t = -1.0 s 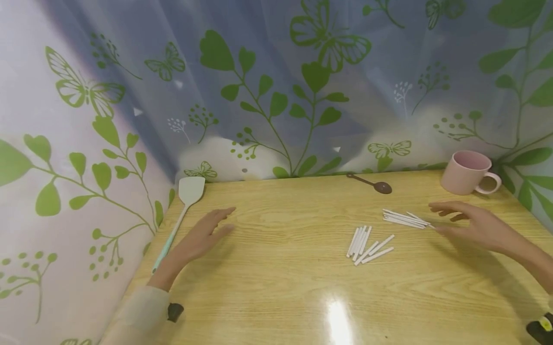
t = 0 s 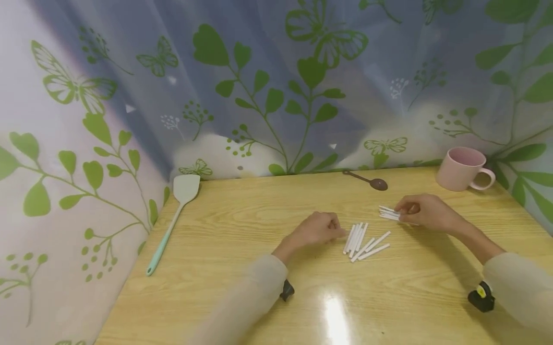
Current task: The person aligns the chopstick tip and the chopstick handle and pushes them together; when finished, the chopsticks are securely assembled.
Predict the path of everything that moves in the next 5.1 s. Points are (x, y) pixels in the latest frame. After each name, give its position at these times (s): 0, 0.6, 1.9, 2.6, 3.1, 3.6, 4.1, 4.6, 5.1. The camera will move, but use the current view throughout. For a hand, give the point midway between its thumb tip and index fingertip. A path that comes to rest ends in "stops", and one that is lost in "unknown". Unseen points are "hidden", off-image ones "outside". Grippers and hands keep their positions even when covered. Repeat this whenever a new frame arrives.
white chopstick handle: (349, 239) (347, 240) (336, 221) (292, 209) (278, 221) (284, 228) (287, 228) stops
white chopstick tip: (397, 212) (396, 211) (396, 206) (376, 209) (353, 219) (333, 223) stops
left hand: (339, 231) (346, 235) (334, 219) (298, 207) (287, 218) (295, 227) (298, 228) (302, 226) (303, 227)
right hand: (391, 213) (389, 215) (385, 204) (362, 208) (342, 218) (321, 222) stops

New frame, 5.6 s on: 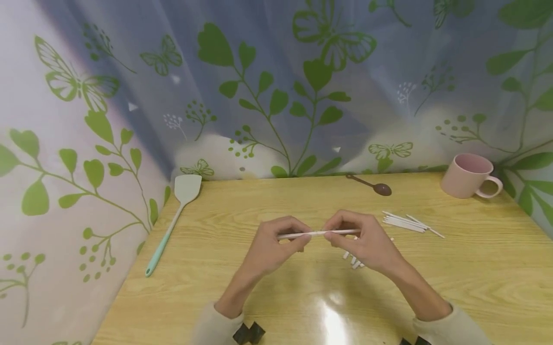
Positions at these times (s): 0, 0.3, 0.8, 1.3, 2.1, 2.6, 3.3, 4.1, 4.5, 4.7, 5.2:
white chopstick handle: (296, 235) (298, 236) (298, 237) (296, 240) (278, 262) (265, 274) (258, 276) stops
white chopstick tip: (337, 232) (338, 233) (336, 234) (340, 232) (312, 229) (283, 235) (271, 236) (265, 236) stops
left hand: (309, 233) (310, 233) (309, 234) (305, 231) (277, 253) (263, 270) (254, 268) (253, 265) (251, 254) (262, 243) (300, 227)
right hand: (323, 231) (323, 232) (321, 234) (328, 228) (313, 221) (287, 220) (274, 219) (277, 215) (282, 215) (290, 214) (322, 212)

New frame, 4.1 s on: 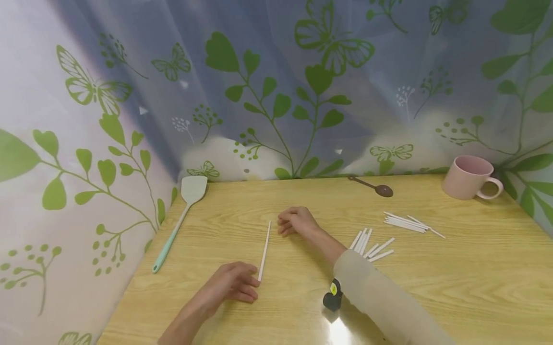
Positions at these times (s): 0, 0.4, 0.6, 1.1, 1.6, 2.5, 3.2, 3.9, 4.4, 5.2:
white chopstick handle: (356, 241) (356, 241) (356, 241) (356, 241) (356, 241) (352, 244) (352, 239) (349, 236) (339, 229) (327, 220)
white chopstick tip: (404, 218) (404, 218) (404, 218) (404, 218) (403, 218) (403, 218) (404, 219) (412, 217) (400, 214) (384, 212)
left hand: (256, 263) (254, 252) (265, 241) (302, 225) (327, 230) (352, 238) (349, 236) (344, 232) (340, 225) (336, 216)
right hand: (280, 215) (285, 215) (293, 214) (324, 212) (373, 206) (399, 210) (400, 218) (400, 212) (387, 208) (369, 209)

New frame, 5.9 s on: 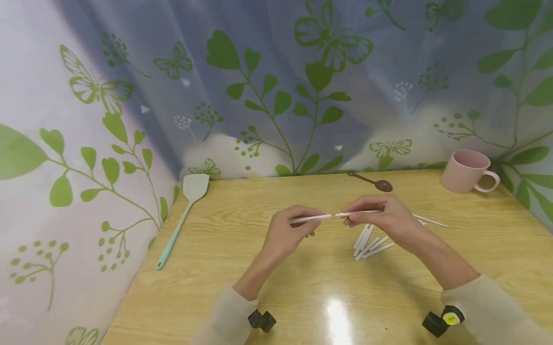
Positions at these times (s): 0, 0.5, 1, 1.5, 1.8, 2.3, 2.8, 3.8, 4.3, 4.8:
white chopstick handle: (311, 218) (295, 229) (293, 231) (295, 233) (298, 233) (298, 231) (286, 234) (274, 256) (267, 259) (267, 258)
white chopstick tip: (359, 213) (341, 222) (338, 224) (335, 226) (335, 227) (333, 225) (327, 223) (293, 222) (282, 227) (278, 226)
left hand: (320, 214) (309, 222) (307, 226) (306, 228) (307, 228) (307, 227) (294, 227) (272, 261) (269, 266) (270, 267)
right hand: (344, 212) (331, 219) (325, 223) (320, 226) (317, 226) (317, 225) (319, 220) (292, 213) (283, 216) (279, 216)

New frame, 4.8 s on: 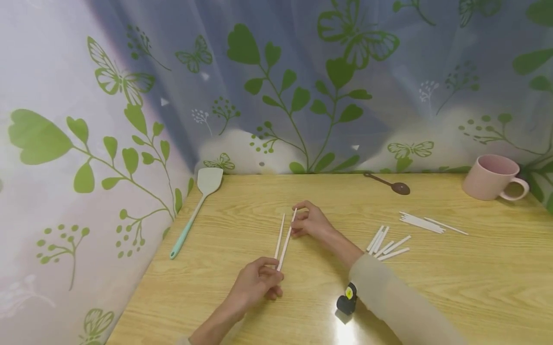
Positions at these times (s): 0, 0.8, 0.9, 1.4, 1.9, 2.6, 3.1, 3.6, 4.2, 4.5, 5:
left hand: (281, 264) (281, 264) (281, 264) (282, 262) (297, 236) (341, 225) (365, 228) (371, 230) (365, 228) (364, 229) (359, 228)
right hand: (292, 214) (291, 213) (291, 214) (290, 216) (321, 207) (389, 213) (414, 218) (414, 220) (413, 226) (411, 231) (412, 232)

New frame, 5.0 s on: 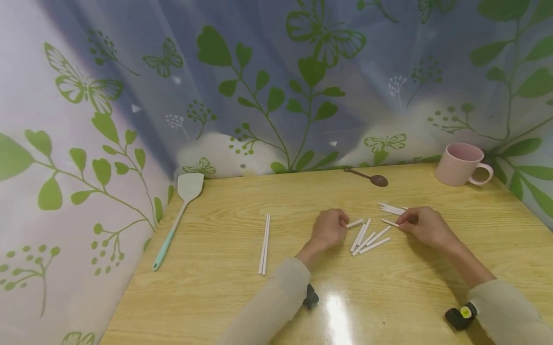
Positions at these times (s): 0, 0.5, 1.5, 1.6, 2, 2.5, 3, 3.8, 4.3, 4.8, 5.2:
white chopstick handle: (349, 225) (343, 223) (323, 218) (318, 217) (303, 218) (296, 223) (289, 227) (289, 229) (291, 229) (285, 224) (285, 233)
white chopstick tip: (399, 225) (401, 225) (388, 209) (384, 209) (367, 211) (342, 214) (334, 216) (329, 218) (329, 219) (329, 211) (322, 207)
left hand: (342, 223) (338, 222) (325, 215) (322, 214) (313, 215) (307, 220) (300, 224) (302, 224) (305, 224) (293, 218) (280, 232)
right hand: (391, 223) (392, 223) (376, 205) (371, 205) (356, 208) (333, 212) (325, 217) (314, 219) (315, 220) (322, 210) (321, 201)

